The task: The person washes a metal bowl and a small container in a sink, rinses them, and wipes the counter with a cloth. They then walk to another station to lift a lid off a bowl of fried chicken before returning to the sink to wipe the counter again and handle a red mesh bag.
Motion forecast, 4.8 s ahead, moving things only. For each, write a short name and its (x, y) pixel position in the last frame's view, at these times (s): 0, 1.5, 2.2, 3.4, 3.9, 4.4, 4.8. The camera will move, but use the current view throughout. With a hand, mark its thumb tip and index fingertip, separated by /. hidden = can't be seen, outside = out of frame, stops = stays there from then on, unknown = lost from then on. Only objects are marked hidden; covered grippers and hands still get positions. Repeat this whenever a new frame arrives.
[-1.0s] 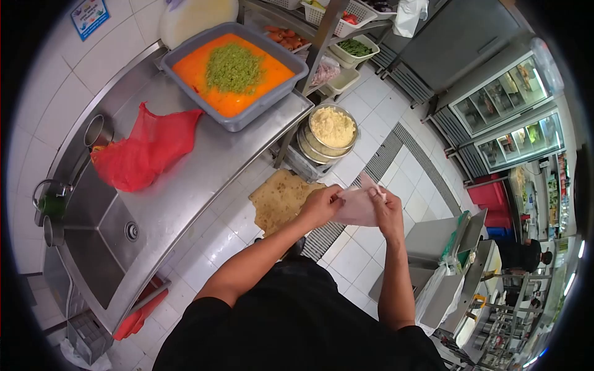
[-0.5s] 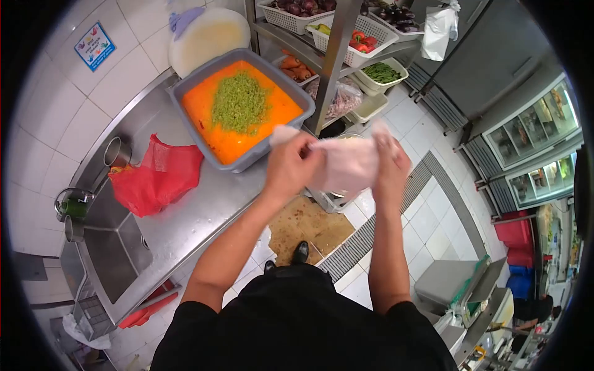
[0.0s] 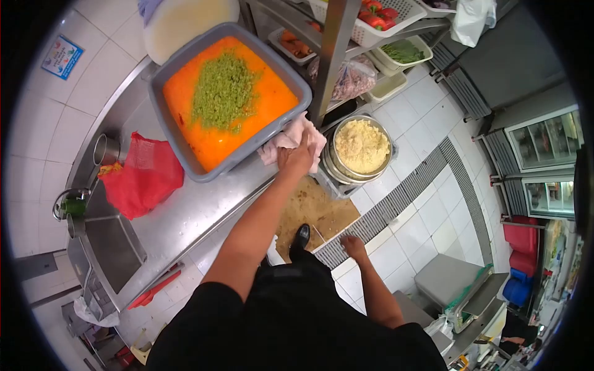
pale pink cloth: (293, 141) (124, 258) (168, 216) (148, 233) (148, 233) (163, 202) (117, 229)
red mesh bag: (142, 176) (142, 176) (51, 206) (64, 257) (75, 247) (63, 257) (60, 273)
left hand: (314, 149)/(309, 133) (123, 251)/(120, 238) (42, 224)/(41, 217) (50, 285)/(41, 293) (44, 248)/(48, 233) unknown
right hand: (343, 236)/(343, 241) (278, 276)/(280, 273) (179, 236)/(170, 221) (44, 249)/(46, 244) (34, 234)/(33, 225) (179, 199)/(183, 179) (124, 228)/(123, 225)

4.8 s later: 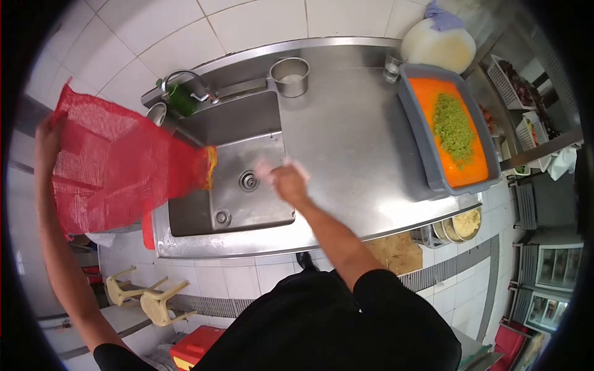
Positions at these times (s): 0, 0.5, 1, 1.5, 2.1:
pale pink cloth: (281, 171) (399, 160) (326, 69) (297, 109) (373, 156)
red mesh bag: (119, 165) (141, 197) (161, 194) (164, 177) (132, 147)
left hand: (59, 118)/(61, 113) (83, 175)/(84, 174) (105, 163)/(106, 161) (106, 145)/(105, 144) (59, 125)/(57, 117)
right hand: (283, 174)/(279, 169) (389, 168)/(404, 160) (309, 78)/(325, 68) (291, 122)/(290, 114) (380, 167)/(379, 154)

